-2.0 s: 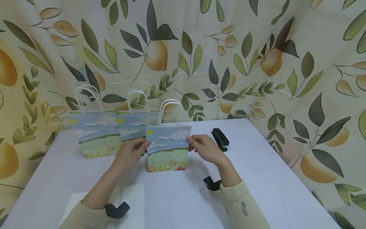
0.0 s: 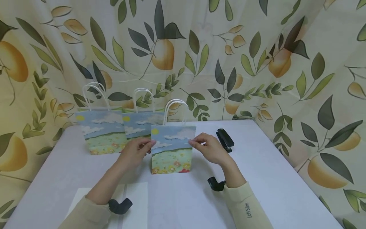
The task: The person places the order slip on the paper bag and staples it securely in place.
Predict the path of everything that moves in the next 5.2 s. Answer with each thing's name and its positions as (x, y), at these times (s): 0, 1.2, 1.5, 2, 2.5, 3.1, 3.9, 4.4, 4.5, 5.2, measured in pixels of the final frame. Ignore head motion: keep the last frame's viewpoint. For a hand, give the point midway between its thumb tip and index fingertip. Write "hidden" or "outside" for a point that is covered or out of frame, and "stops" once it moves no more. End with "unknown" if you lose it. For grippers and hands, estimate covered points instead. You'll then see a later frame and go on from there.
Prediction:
white order slip: (136, 205) (136, 205) (136, 205) (138, 205) (143, 198) (154, 171) (164, 151) (169, 147) (170, 147) (177, 145)
left hand: (162, 144) (152, 166) (145, 186) (141, 191) (145, 183) (155, 157) (164, 138) (170, 132) (172, 133) (179, 133)

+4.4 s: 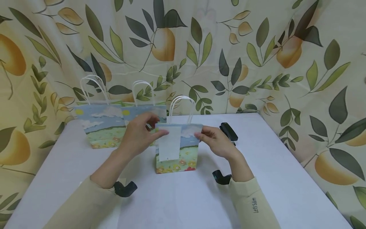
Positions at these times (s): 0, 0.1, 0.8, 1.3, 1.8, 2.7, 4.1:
white order slip: (169, 143) (171, 143) (178, 141) stops
left hand: (171, 128) (173, 128) (180, 128) (181, 130) (178, 134) stops
right hand: (201, 135) (201, 135) (198, 136) (194, 137) (194, 137) (195, 138) (236, 125)

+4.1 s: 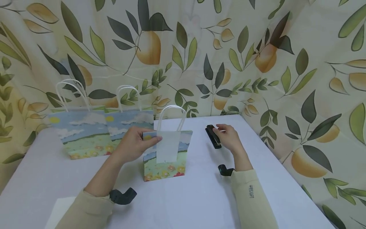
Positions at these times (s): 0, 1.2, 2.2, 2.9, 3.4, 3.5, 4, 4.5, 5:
black stapler: (214, 136) (211, 137) (209, 130) (210, 119) (211, 116) (211, 116) (211, 121) (191, 128) (186, 124)
right hand: (221, 127) (219, 136) (217, 131) (213, 124) (211, 121) (211, 121) (209, 127) (189, 133) (190, 125)

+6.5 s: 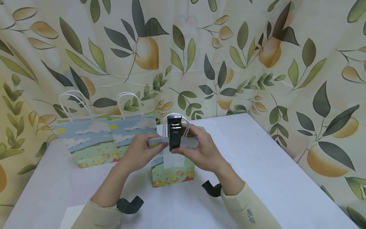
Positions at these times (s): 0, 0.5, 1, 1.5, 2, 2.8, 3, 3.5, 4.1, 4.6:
left hand: (174, 144) (174, 145) (180, 145) (180, 143) stops

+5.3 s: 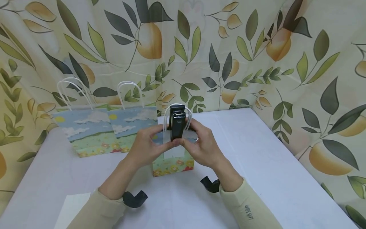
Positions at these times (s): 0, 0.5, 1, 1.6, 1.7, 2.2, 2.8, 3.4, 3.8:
black stapler: (177, 122) (179, 124) (188, 120) (214, 107) (219, 104) (218, 100) (215, 113) (214, 122) (214, 128)
left hand: (183, 136) (181, 137) (177, 135) stops
right hand: (181, 132) (183, 132) (192, 123) (210, 114) (215, 111) (219, 104) (222, 111) (222, 120) (222, 125)

